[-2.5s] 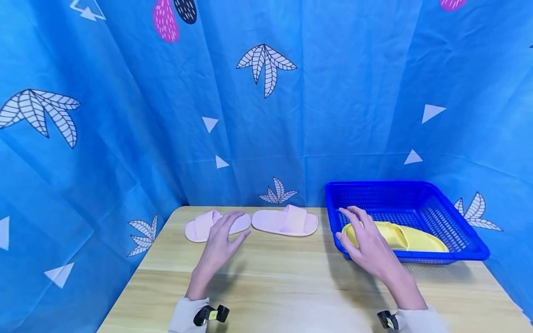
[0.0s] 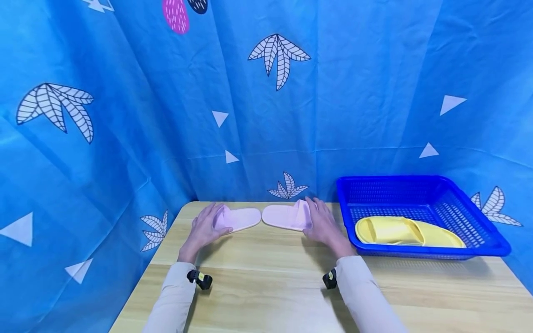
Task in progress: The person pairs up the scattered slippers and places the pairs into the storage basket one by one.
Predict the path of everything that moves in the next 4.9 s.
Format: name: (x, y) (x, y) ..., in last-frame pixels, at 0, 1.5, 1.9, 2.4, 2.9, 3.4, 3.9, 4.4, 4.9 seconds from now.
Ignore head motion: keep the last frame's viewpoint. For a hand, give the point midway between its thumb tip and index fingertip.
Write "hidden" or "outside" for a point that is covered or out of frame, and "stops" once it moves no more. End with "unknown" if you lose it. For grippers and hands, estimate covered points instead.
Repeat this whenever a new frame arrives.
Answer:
pink slipper: (228, 220) (224, 223) (221, 222) (220, 222) (224, 224) (230, 223) (234, 222) (242, 221) (247, 221)
pink slipper: (294, 217) (292, 216) (294, 213) (298, 213) (308, 214) (320, 217) (334, 215) (342, 216) (345, 219)
left hand: (223, 217) (217, 220) (213, 219) (211, 220) (216, 223) (220, 221) (224, 221) (232, 220) (238, 219)
right hand: (303, 214) (295, 215) (296, 211) (302, 211) (314, 214) (328, 218) (343, 218) (351, 218) (352, 221)

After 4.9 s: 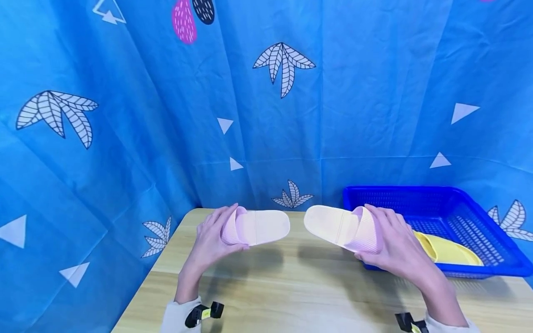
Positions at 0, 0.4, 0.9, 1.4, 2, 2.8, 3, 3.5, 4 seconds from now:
pink slipper: (248, 228) (252, 229) (256, 231) (260, 232) (264, 234) (270, 236) (273, 237) (277, 239) (282, 242)
pink slipper: (350, 229) (347, 231) (347, 234) (343, 235) (341, 237) (338, 238) (335, 240) (333, 242) (329, 244)
left hand: (239, 227) (242, 228) (247, 229) (251, 229) (256, 231) (262, 233) (265, 235) (270, 238) (275, 241)
right hand: (358, 232) (355, 233) (353, 235) (350, 236) (347, 238) (344, 237) (341, 238) (336, 240) (330, 244)

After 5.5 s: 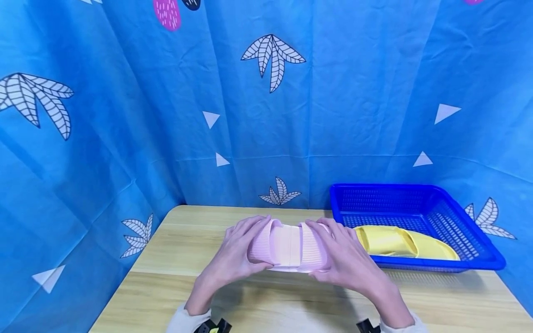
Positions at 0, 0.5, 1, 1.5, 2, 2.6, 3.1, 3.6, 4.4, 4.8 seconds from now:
left hand: (268, 243) (273, 243) (276, 244) (278, 246) (281, 247) (282, 248) (279, 248) (281, 248) (277, 242) (275, 239)
right hand: (304, 250) (303, 249) (302, 251) (300, 251) (301, 253) (301, 255) (298, 255) (301, 255) (341, 243) (359, 243)

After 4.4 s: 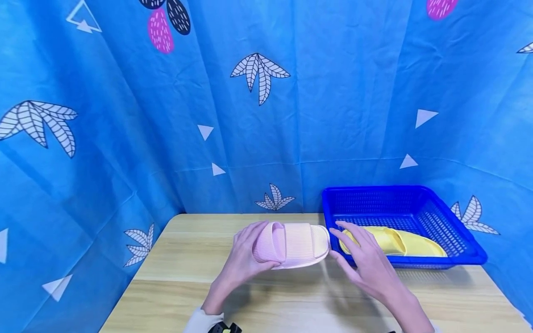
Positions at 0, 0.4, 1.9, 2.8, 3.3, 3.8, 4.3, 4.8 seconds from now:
pink slipper: (276, 243) (274, 240) (290, 222) (324, 209) (340, 203) (357, 201) (370, 201) (375, 205)
pink slipper: (299, 243) (297, 240) (312, 222) (347, 209) (364, 204) (379, 203) (392, 202) (396, 207)
left hand: (270, 245) (268, 242) (285, 223) (318, 208) (335, 202) (351, 200) (364, 199) (368, 203)
right hand: (328, 243) (346, 242) (401, 258) stops

